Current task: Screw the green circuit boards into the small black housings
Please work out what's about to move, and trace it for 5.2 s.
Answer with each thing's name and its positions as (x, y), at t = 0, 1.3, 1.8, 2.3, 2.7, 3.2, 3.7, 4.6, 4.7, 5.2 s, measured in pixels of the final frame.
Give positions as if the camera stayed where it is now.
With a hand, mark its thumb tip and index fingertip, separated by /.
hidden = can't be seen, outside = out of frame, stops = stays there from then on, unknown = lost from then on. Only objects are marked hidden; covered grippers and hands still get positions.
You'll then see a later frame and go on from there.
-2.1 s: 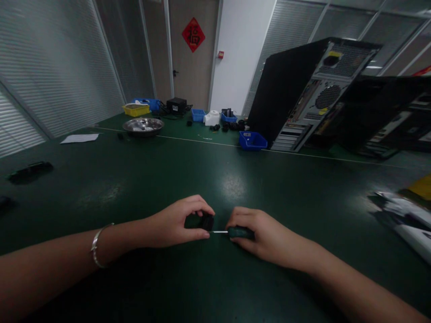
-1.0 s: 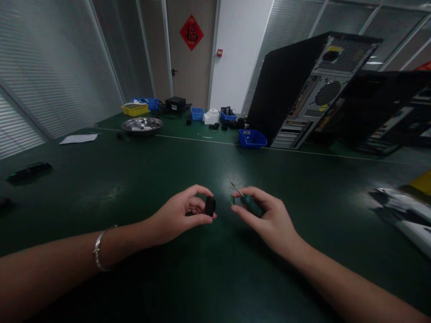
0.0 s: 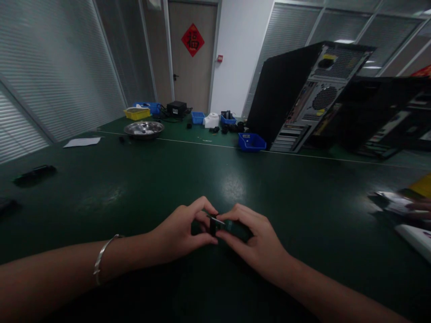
green-handled screwdriver: (233, 228) (238, 223) (234, 229) (235, 224) (233, 218) (233, 221) stops
small black housing: (213, 226) (150, 153) (123, 153) (164, 162) (200, 201) (203, 208) stops
small green circuit board: hidden hidden hidden hidden (197, 202) (203, 207) stops
left hand: (217, 244)/(217, 219) (152, 151)/(156, 149) (126, 144)/(126, 143) (166, 156)/(173, 159) (204, 207)/(208, 202) (203, 214)/(212, 209) (204, 215)/(212, 209) (205, 215)/(213, 209) stops
right hand: (220, 233)/(217, 226) (228, 226)/(221, 217) (224, 232)/(216, 226) (224, 228)/(217, 220) (229, 223)/(217, 202) (227, 224)/(213, 208) (225, 222)/(212, 210) (223, 222)/(211, 209) (223, 223)/(211, 210) (222, 224)/(209, 213)

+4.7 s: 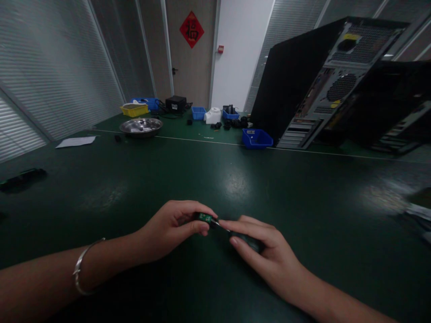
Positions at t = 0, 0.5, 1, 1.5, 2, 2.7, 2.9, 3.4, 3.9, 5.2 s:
green-handled screwdriver: (242, 237) (242, 240) (243, 237) (240, 246) (240, 242) (243, 237) (242, 237) (240, 237) (240, 236) (247, 232)
small green circuit board: (205, 217) (206, 220) (208, 225) (208, 216) (209, 217) (206, 218) (205, 219) (205, 218) hidden hidden
left hand: (209, 228)/(217, 221) (210, 230)/(220, 225) (209, 238)/(215, 213) (208, 216)/(216, 204) (212, 225)/(223, 215) (209, 228)/(220, 216) (210, 229)/(220, 217) (210, 223)/(219, 221) (209, 220)/(220, 220) (206, 258)/(232, 251)
right hand: (231, 239)/(216, 223) (230, 241)/(214, 227) (234, 240)/(218, 226) (234, 250)/(215, 231) (232, 247)/(215, 228) (234, 237)/(217, 220) (233, 237)/(217, 221) (230, 238)/(214, 221) (229, 236)/(214, 220) (236, 232)/(223, 217)

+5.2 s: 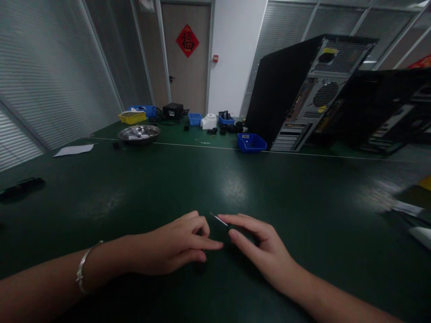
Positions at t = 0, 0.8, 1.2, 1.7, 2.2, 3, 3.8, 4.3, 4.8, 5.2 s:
green-handled screwdriver: (239, 231) (231, 262) (231, 257) (237, 238) (234, 243) (237, 250) (235, 251) (238, 243) (240, 235) (237, 236)
small black housing: hidden (201, 234) (204, 225) (212, 234) (216, 231) (111, 157) (145, 166) (168, 172) (201, 210) (200, 219)
small green circuit board: hidden (219, 265) (220, 263) (219, 237) hidden hidden hidden hidden hidden (199, 218)
left hand: (202, 259)/(227, 251) (201, 251)/(214, 229) (206, 243)/(212, 217) (217, 259)/(220, 229) (224, 246)/(217, 229) (119, 145)/(119, 144) unknown
right hand: (229, 232)/(217, 218) (231, 270)/(212, 259) (227, 267)/(219, 255) (221, 248)/(221, 239) (221, 251)/(216, 238) (227, 257)/(213, 238) (225, 260)/(212, 243) (226, 250)/(214, 234) (231, 241)/(221, 218) (231, 242)/(215, 221)

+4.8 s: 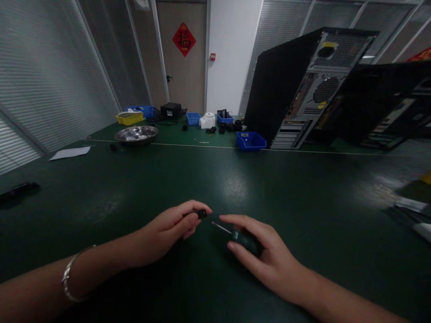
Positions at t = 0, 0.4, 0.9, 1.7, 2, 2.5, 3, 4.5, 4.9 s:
green-handled screwdriver: (241, 239) (237, 240) (236, 241) (236, 244) (236, 245) stops
small black housing: (200, 214) (199, 223) (201, 228) (201, 228) (201, 229) (204, 230) (207, 224) (201, 231) (202, 230)
small green circuit board: hidden (198, 222) (200, 227) (200, 227) (200, 228) (202, 234) (203, 223) (200, 230) (201, 228)
left hand: (200, 217)/(209, 214) (203, 229)/(212, 225) (204, 235)/(215, 227) (205, 234)/(215, 228) (205, 236)/(216, 231) (207, 246)/(206, 224) (202, 223)/(216, 218) (204, 237)/(215, 232) (206, 236)/(216, 231)
right hand: (231, 246)/(221, 221) (232, 246)/(215, 225) (230, 247)/(213, 227) (229, 249)/(211, 231) (230, 250)/(212, 232) (231, 256)/(213, 233) (230, 254)/(212, 231) stops

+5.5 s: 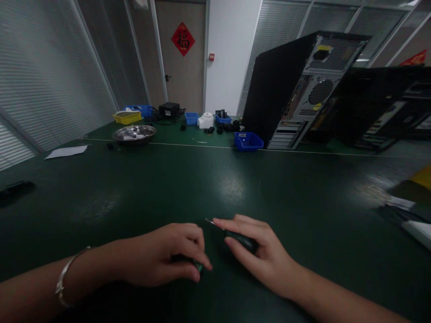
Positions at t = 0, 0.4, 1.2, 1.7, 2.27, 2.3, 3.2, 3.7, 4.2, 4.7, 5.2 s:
green-handled screwdriver: (235, 237) (235, 237) (224, 267) (239, 231) (236, 236) (235, 237) (229, 243) (237, 235) stops
small black housing: (198, 268) (199, 265) (201, 259) (209, 236) (210, 239) (210, 239) (212, 240) (120, 158) (114, 157) (123, 157) (183, 202)
small green circuit board: (199, 266) (208, 270) (212, 274) (220, 239) (215, 248) (215, 248) (215, 245) hidden hidden hidden hidden
left hand: (199, 279)/(214, 273) (204, 282)/(220, 256) (201, 293)/(202, 261) (206, 250)/(217, 229) (208, 256)/(222, 233) (208, 256)/(223, 233) (214, 257)/(221, 247) (128, 151)/(128, 149) (120, 151)/(120, 149) (129, 152)/(130, 149) (184, 197)/(191, 204)
right hand: (228, 240)/(211, 222) (228, 241)/(212, 224) (220, 275)/(212, 272) (224, 238)/(223, 240) (219, 246)/(219, 245) (218, 246)/(219, 246) (220, 250)/(218, 244) (225, 239)/(219, 235) (225, 239)/(219, 235) (225, 240)/(219, 236) (224, 238)/(218, 228)

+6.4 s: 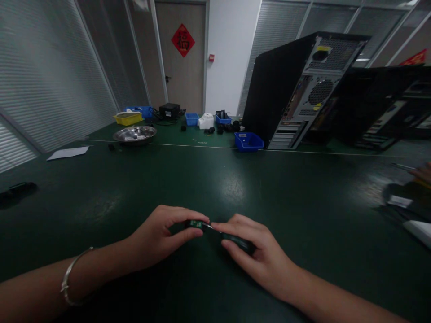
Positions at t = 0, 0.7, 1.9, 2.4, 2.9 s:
small black housing: (196, 224) (198, 223) (195, 220) (192, 213) (199, 212)
small green circuit board: (195, 223) (196, 221) (195, 220) (196, 213) (197, 215)
left hand: (199, 233)/(210, 222) (203, 229)/(213, 222) (201, 230)/(213, 220) (201, 221)/(207, 203) (197, 217)/(211, 203)

